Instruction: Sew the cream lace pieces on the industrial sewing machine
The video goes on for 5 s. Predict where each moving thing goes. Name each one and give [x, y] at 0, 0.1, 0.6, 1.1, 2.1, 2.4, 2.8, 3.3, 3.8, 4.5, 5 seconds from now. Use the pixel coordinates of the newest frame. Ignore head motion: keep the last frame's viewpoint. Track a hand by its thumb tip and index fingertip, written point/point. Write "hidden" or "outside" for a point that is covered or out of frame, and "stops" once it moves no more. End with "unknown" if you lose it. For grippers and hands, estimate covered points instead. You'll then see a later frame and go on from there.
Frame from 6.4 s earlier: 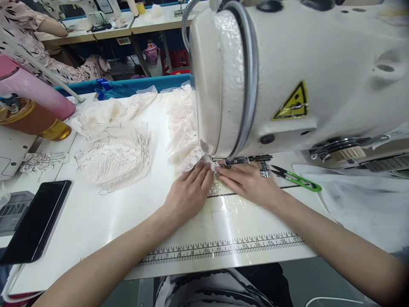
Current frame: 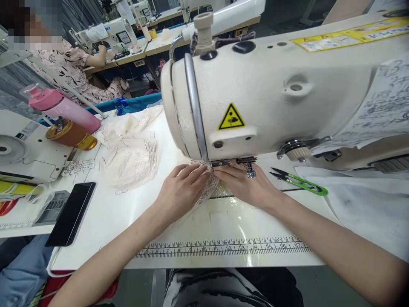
cream lace piece: [204, 184] [201, 185] [199, 177] [201, 176] [198, 177] [200, 177] [201, 177] [198, 177] [192, 172] stops
left hand: [205, 184]/[211, 174] [204, 212]/[206, 185] [195, 193]/[192, 184] [193, 178]/[200, 184] [201, 187]/[214, 173] [206, 188]/[214, 172] [209, 187]/[216, 171] [203, 188]/[217, 176] [197, 185]/[210, 174] [206, 188]/[210, 170] [206, 188]/[212, 172]
right hand: [229, 174]/[216, 173] [229, 174]/[217, 174] [218, 182]/[213, 184] [218, 183]/[212, 186] [219, 182]/[213, 187] [222, 179]/[216, 184] [225, 176]/[219, 179] [223, 176]/[216, 178] [217, 180]/[210, 182] [222, 178]/[214, 180] [224, 173]/[219, 173]

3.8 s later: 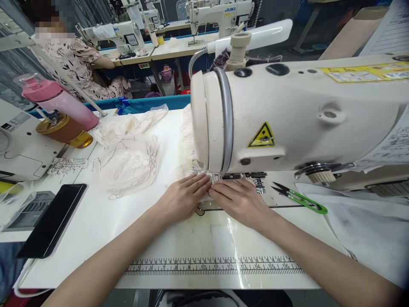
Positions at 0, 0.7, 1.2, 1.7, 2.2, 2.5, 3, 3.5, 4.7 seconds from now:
cream lace piece: [195, 181] [193, 180] [195, 178] [197, 175] [196, 173] [196, 172] [198, 175] [196, 179] [202, 184]
left hand: [199, 195]/[213, 184] [208, 199]/[213, 180] [209, 199]/[215, 182] [210, 197]/[216, 180] [209, 195]/[212, 190] [206, 193]/[209, 189] [195, 197]/[201, 195] [205, 199]/[196, 205] [200, 202]/[214, 185]
right hand: [221, 192]/[212, 193] [226, 190]/[217, 191] [228, 184]/[223, 184] [232, 185]/[221, 179] [226, 188]/[218, 182] [225, 189]/[217, 184] [223, 193]/[214, 193] [211, 206]/[208, 208] [214, 204]/[212, 208]

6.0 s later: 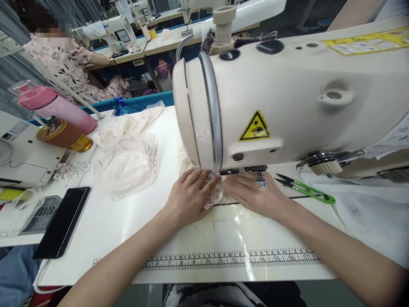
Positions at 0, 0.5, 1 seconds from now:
cream lace piece: [204, 182] [197, 174] [195, 172]
left hand: [211, 198]/[218, 175] [210, 192]/[215, 185] [204, 187]/[210, 183]
right hand: [228, 184]/[226, 186] [222, 190]/[218, 189] [221, 188]/[215, 190]

